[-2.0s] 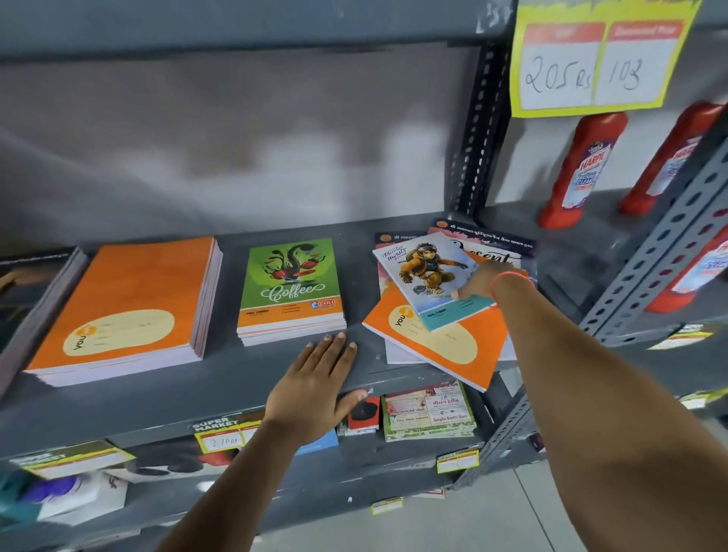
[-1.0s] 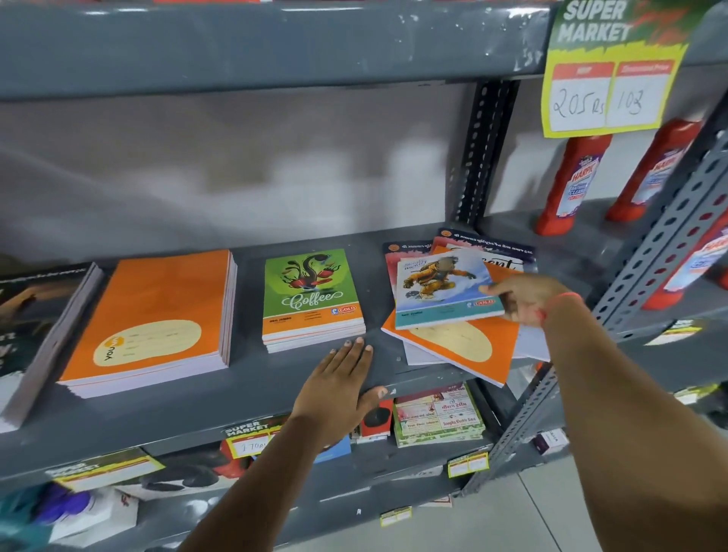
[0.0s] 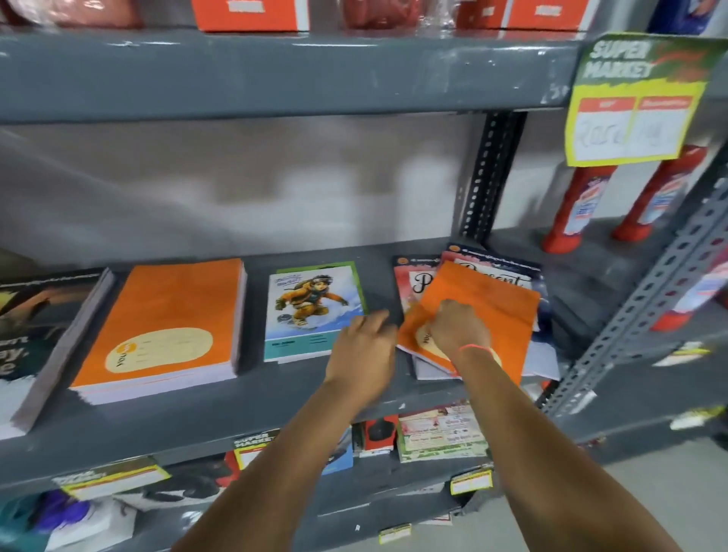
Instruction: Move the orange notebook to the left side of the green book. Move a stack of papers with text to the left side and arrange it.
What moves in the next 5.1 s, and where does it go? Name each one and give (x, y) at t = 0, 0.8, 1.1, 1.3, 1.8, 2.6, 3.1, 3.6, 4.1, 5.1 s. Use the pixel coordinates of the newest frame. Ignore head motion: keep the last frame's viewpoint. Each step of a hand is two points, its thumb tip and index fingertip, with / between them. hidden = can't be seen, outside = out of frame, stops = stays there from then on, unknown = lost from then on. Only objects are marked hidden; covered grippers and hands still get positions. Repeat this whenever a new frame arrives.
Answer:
orange notebook with oval label: (478, 316) (469, 307) (316, 276) (190, 302) (153, 327) (170, 327) stops
"Present is a gift" notebook: (506, 271) (506, 271) (506, 271) (506, 271) (506, 271) (491, 306) (504, 309) (470, 293) (72, 286) outside
left hand: (384, 345)/(384, 340) (404, 302)/(400, 297) (265, 304)/(256, 303) (152, 333)/(140, 332) (94, 375)/(65, 368) (433, 337)/(429, 353) (432, 324)/(423, 316) (398, 309)/(407, 303) (22, 332)/(37, 312) outside
right hand: (439, 322)/(441, 320) (499, 352)/(515, 352) (369, 310)/(386, 305) (262, 325)/(270, 317) (206, 357)/(220, 351) (539, 360)/(550, 355) (560, 368)/(554, 371) (532, 333)/(534, 338) (195, 320)/(188, 328) outside/(27, 376)

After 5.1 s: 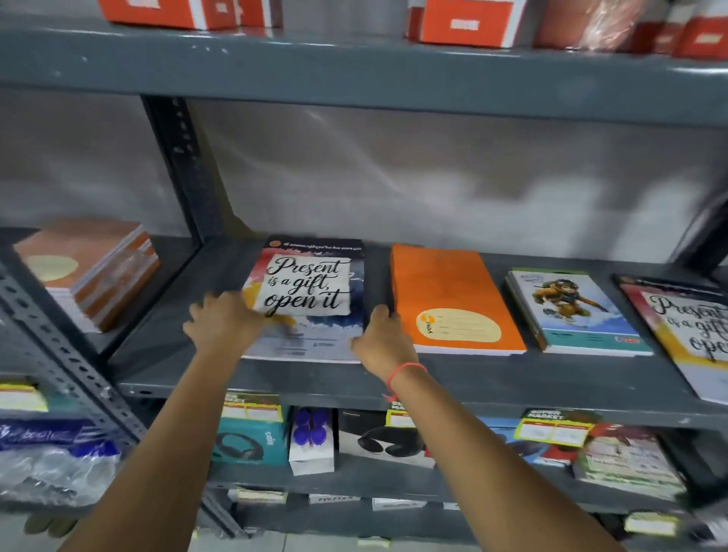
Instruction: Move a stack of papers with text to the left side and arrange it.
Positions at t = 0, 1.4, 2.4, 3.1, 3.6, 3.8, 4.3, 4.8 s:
"Present is a gift" notebook: (307, 296) hidden (318, 338) hidden hidden hidden hidden hidden
"Present is a gift" notebook: (696, 330) outside (411, 265) (290, 299) (287, 300) (283, 299) (286, 300) (294, 296)
left hand: (252, 314)/(243, 300) (713, 377)/(693, 367) (325, 302)/(332, 292) (226, 335)/(227, 309) (217, 323)/(224, 309) (211, 322)/(221, 310) (216, 362)/(220, 327) (222, 354)/(222, 327)
right hand: (359, 337)/(373, 317) outside (463, 314)/(483, 306) (355, 340)/(361, 336) (360, 324)/(370, 314) (347, 329)/(361, 310) (341, 371)/(354, 331) (346, 363)/(357, 331)

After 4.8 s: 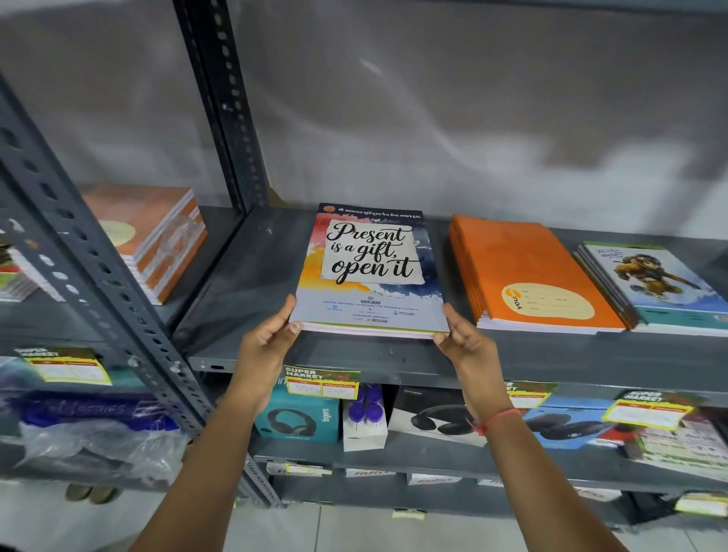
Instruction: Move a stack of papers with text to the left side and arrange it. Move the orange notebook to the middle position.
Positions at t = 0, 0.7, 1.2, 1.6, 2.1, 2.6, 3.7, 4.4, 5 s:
left hand: (299, 327)/(294, 299) (300, 318)/(292, 293) (299, 315)/(287, 295) (295, 313)/(288, 296) (295, 314)/(290, 297) (449, 313)/(428, 271) (508, 319)/(489, 291) (506, 310)/(485, 292) (499, 306)/(480, 295)
right hand: (431, 339)/(438, 306) (432, 333)/(438, 303) (433, 326)/(439, 303) (433, 323)/(439, 303) (437, 322)/(441, 304) (594, 309)/(578, 293) (612, 326)/(606, 293) (608, 319)/(604, 294) (604, 318)/(598, 296)

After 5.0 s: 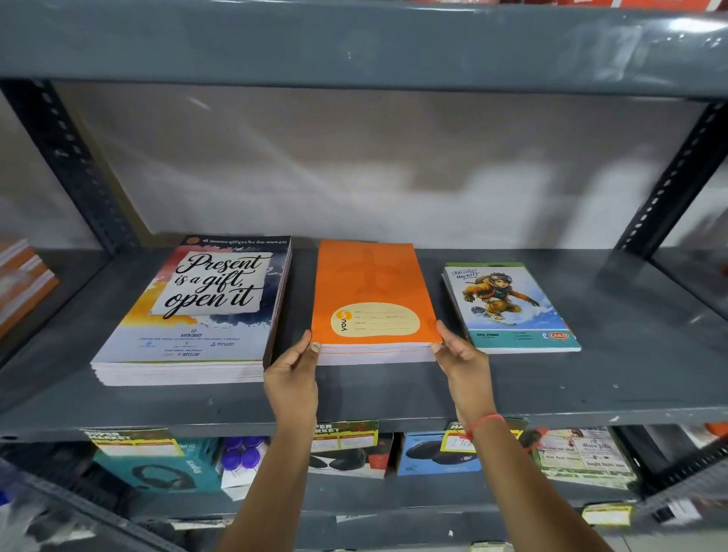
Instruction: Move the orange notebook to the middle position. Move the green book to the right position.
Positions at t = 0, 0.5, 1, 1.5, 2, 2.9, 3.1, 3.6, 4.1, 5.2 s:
left hand: (318, 345)/(308, 332) (313, 353)/(305, 336) (455, 357)/(434, 316) (492, 336)/(475, 314) (491, 350)/(474, 322) (485, 342)/(472, 325) (482, 341)/(471, 326) stops
right hand: (432, 346)/(434, 322) (432, 347)/(436, 325) (560, 341)/(549, 325) (566, 327)/(559, 311) (573, 350)/(565, 321) (574, 342)/(567, 322) (577, 341)/(569, 321) (580, 341)/(571, 322) (576, 348)/(568, 324) (577, 346)/(569, 324)

